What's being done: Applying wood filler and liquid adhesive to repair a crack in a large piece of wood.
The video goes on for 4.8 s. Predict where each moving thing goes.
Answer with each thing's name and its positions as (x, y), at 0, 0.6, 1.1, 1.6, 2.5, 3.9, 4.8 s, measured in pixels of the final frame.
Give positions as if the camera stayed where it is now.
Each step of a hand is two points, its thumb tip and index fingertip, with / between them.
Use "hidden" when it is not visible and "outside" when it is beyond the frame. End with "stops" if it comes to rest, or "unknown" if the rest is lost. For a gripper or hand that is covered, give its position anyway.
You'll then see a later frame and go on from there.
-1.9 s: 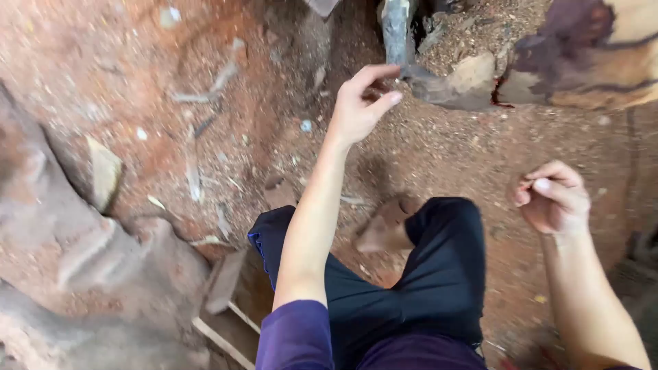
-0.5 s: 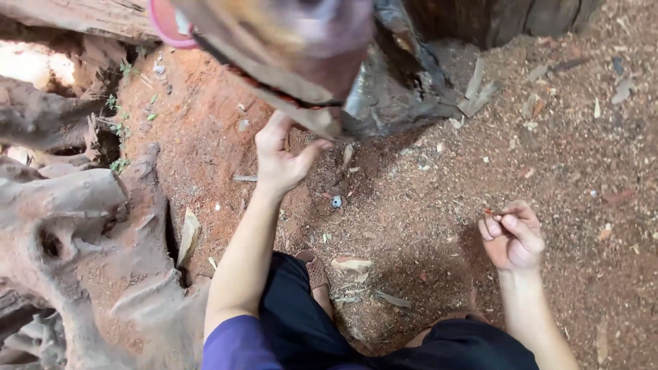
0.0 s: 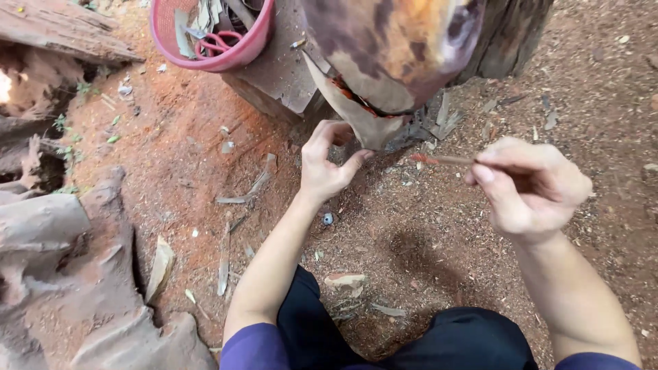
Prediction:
thin wooden applicator stick: (447, 159) (392, 112) (411, 117) (393, 114) (386, 94) (410, 101) (411, 111)
pale broken wood fragment: (360, 116) (372, 109) (373, 110) (376, 107) (380, 102) (375, 105) (374, 108)
left hand: (371, 149)/(352, 132) (376, 148)/(360, 123) stops
right hand: (479, 165)/(486, 157) (406, 134)/(408, 128) (430, 130)/(432, 132) (409, 132)/(419, 128) (404, 89)/(418, 99) (441, 95)/(442, 114) (439, 110)/(442, 115)

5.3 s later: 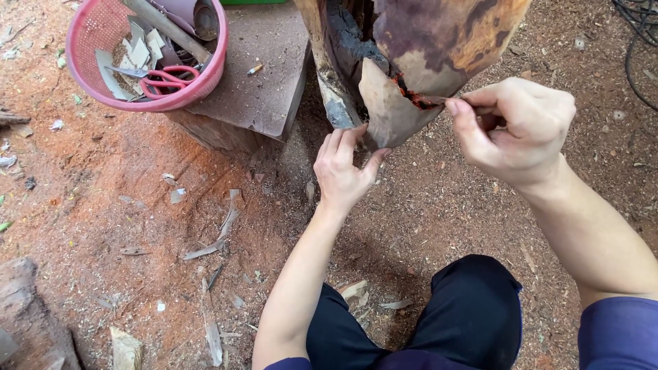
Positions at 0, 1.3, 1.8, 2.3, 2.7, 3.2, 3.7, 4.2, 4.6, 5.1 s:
thin wooden applicator stick: (435, 101) (451, 114) (449, 110) (444, 109) (453, 106) (455, 107) (436, 110) (427, 114) (433, 113) (435, 113)
pale broken wood fragment: (390, 110) (384, 124) (353, 136) (351, 137) (351, 134) (360, 133) (360, 134) (362, 132) (362, 130) (367, 131)
left hand: (386, 148)/(363, 131) (337, 120)/(364, 100) (324, 133)/(305, 106) (324, 130)/(302, 106) (323, 129)/(306, 102) (330, 126)/(316, 96) (332, 126)/(317, 95) (329, 125)/(320, 94) (330, 125)/(319, 93) (335, 125)/(325, 94)
right hand: (453, 100)/(469, 107) (469, 111)/(470, 107) (461, 105)/(459, 105) (456, 102)/(455, 104) (464, 101)/(465, 101) (472, 109)/(468, 106) (444, 103)/(443, 107) (438, 106)/(440, 108) (452, 104)/(453, 105) (454, 104)/(458, 102)

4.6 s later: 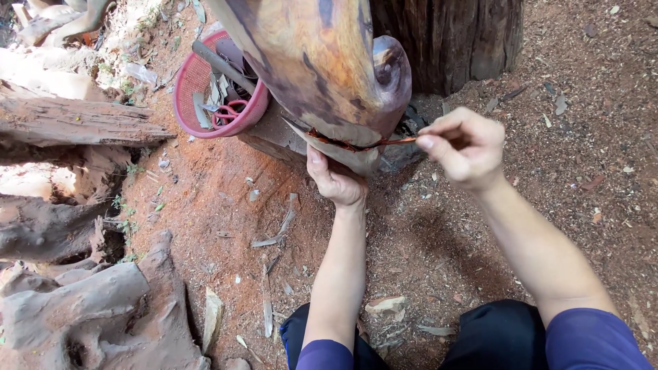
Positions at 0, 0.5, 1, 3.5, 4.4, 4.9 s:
pale broken wood fragment: (347, 155) (348, 157) (348, 156) (344, 151) (343, 177) (353, 169)
left hand: (311, 152)/(305, 124) (313, 154)/(308, 126) (314, 152)/(312, 123) (280, 145)/(312, 135) (301, 154)/(303, 147) (314, 157)/(318, 149)

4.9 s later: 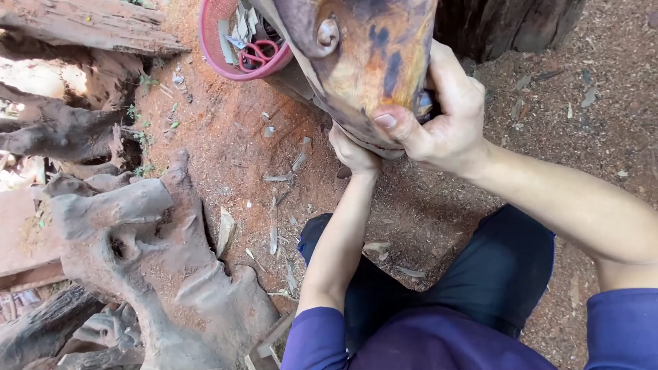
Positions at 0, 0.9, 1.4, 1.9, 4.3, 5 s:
pale broken wood fragment: (370, 146) (377, 147) (378, 148) (371, 144) hidden (403, 109)
left hand: (337, 130)/(341, 120) (328, 119)/(334, 80) (368, 153)/(364, 140) (371, 151)/(361, 143) (279, 173)/(279, 171) (354, 182)/(351, 178)
right hand: (384, 115)/(402, 48) (409, 166)/(436, 101) unknown

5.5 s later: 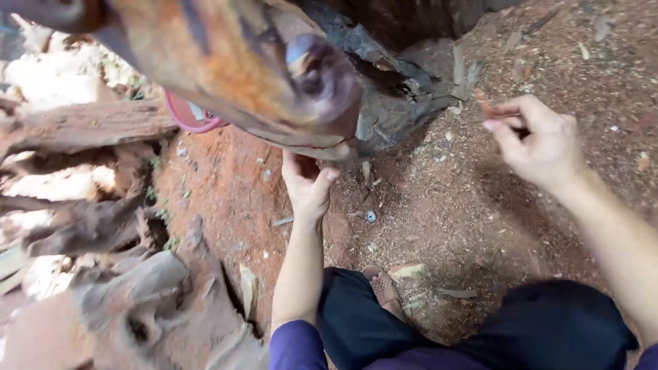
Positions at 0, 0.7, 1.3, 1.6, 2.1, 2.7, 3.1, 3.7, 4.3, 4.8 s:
short reddish wood sliver: (489, 109) (391, 139) hidden hidden hidden hidden (527, 114) (452, 198) (377, 147) (365, 146)
pale broken wood fragment: (314, 150) hidden hidden hidden hidden hidden hidden hidden (337, 152) (342, 151)
left hand: (335, 171)/(305, 125) (332, 163)/(299, 139) (343, 158)/(318, 137) (347, 163)/(317, 138) (346, 153)/(323, 141) (332, 139)/(313, 133) (298, 187)/(286, 187) (445, 205)/(449, 208) (338, 156)/(304, 145) (346, 156)/(302, 139)
right hand: (491, 119)/(497, 111) (411, 151)/(404, 142) (488, 137)/(501, 140) (386, 219)/(376, 209) (509, 157)/(506, 150) (529, 108)/(536, 104) (535, 102)/(547, 101) (450, 205)/(438, 169) (384, 151)/(385, 150) (364, 156)/(364, 154)

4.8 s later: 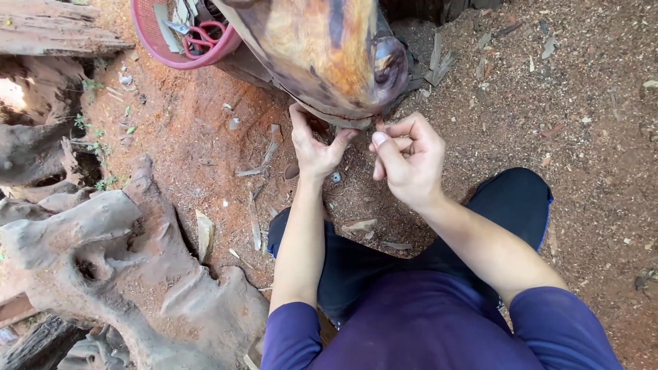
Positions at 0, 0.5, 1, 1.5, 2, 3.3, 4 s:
short reddish wood sliver: (380, 127) (397, 123) (382, 128) (376, 135) (367, 129) (355, 127) (337, 124)
pale broken wood fragment: (337, 119) (334, 117) (334, 117) (334, 118) (329, 118) (327, 110) (326, 107)
left hand: (358, 131)/(317, 107) (356, 130)/(314, 111) (355, 131)/(314, 108) (354, 133)/(314, 103) (354, 134)/(314, 105) (344, 133)/(311, 114) (340, 134)/(311, 111)
right hand: (379, 135)/(379, 134) (398, 134)/(400, 125) (385, 135)/(384, 133) (378, 142)/(379, 141) (368, 137)/(369, 137) (363, 133)/(365, 132) (336, 118)/(357, 131)

